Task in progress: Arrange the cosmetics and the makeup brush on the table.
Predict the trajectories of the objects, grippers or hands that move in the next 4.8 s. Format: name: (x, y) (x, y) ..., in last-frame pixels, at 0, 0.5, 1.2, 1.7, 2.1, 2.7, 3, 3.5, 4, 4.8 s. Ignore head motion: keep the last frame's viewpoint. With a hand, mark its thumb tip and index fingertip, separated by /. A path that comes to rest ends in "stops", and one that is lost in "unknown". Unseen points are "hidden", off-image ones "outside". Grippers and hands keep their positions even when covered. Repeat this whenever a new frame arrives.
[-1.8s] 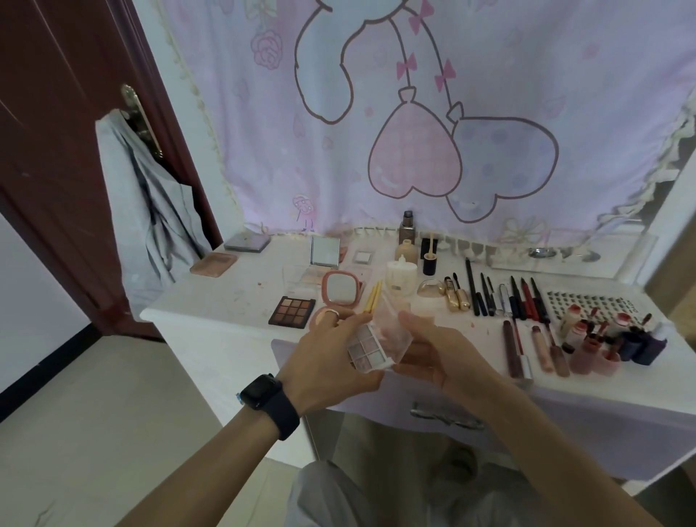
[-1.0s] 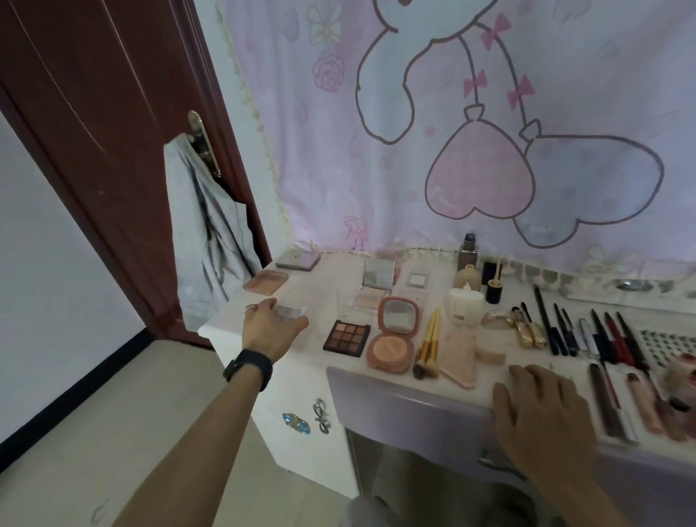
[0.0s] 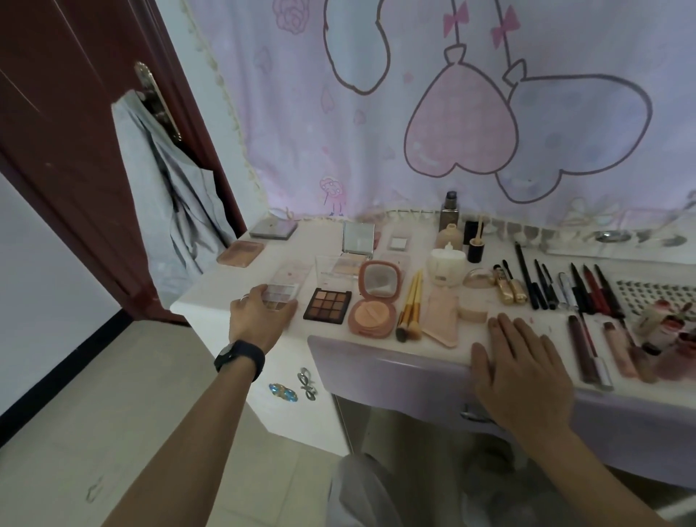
rose-brown contour palette: (240, 253) (240, 253) (238, 270) (230, 288) (311, 250) (492, 304) (492, 304) (492, 335) (478, 345) (445, 333)
left hand: (293, 298)/(264, 286) (248, 264)/(239, 257) (249, 280)/(245, 269) (249, 283)/(217, 288) (326, 261)/(289, 247) (514, 347)/(466, 258) (522, 343)/(475, 260) (515, 375)/(485, 288) (478, 329)/(465, 287) (407, 319)/(417, 303)
right hand: (481, 349)/(501, 328) (480, 342)/(500, 324) (480, 343)/(499, 323) (480, 349)/(499, 320) (480, 349)/(496, 326) (512, 308)/(493, 305) (500, 322)/(473, 324) (492, 329)/(468, 314) (469, 345)/(460, 302) (495, 298)/(456, 316)

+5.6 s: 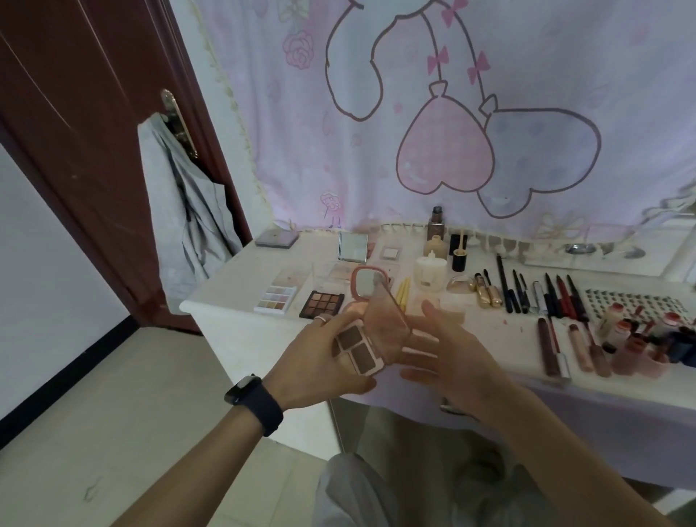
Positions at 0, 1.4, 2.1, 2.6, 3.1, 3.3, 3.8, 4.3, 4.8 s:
rose-brown contour palette: (368, 339) (241, 285) stops
lilac mirrored powder compact: (276, 238) (276, 238) (276, 238) (276, 238) (276, 238) (276, 233) (296, 233) (318, 234) (337, 191)
left hand: (377, 384)/(375, 319) (249, 296)/(220, 289) (251, 273)/(227, 262) (294, 245)/(295, 237) (303, 247)/(302, 235) (299, 248)/(289, 238) (329, 238)/(311, 236) (335, 240)/(303, 234) (338, 202)/(321, 207)
right hand: (421, 306)/(389, 324) (437, 348)/(482, 329) stops

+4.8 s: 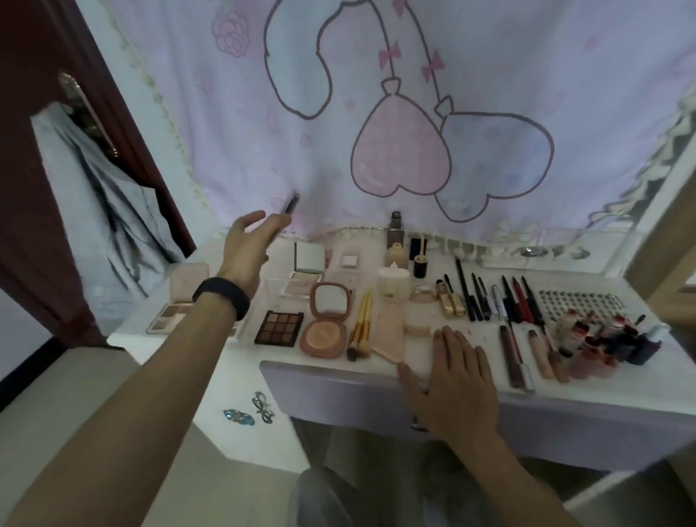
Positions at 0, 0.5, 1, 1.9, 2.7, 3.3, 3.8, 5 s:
lilac mirrored powder compact: (287, 206) (425, 402) (439, 398) (414, 382) (403, 371) (389, 379) (343, 330) (264, 243)
left hand: (290, 219)/(270, 220) (439, 435)/(414, 343) (456, 428)/(413, 322) (404, 363)/(387, 322) (362, 354)/(373, 337) (388, 413)/(366, 318) (353, 363)/(321, 289) (280, 258)/(232, 241)
right hand: (406, 364)/(443, 341) (430, 376)/(419, 358) (431, 381)/(409, 390) (416, 372)/(393, 334) (422, 321)/(409, 352) (403, 318)/(376, 328) (358, 282)/(331, 309) (403, 350)/(442, 335)

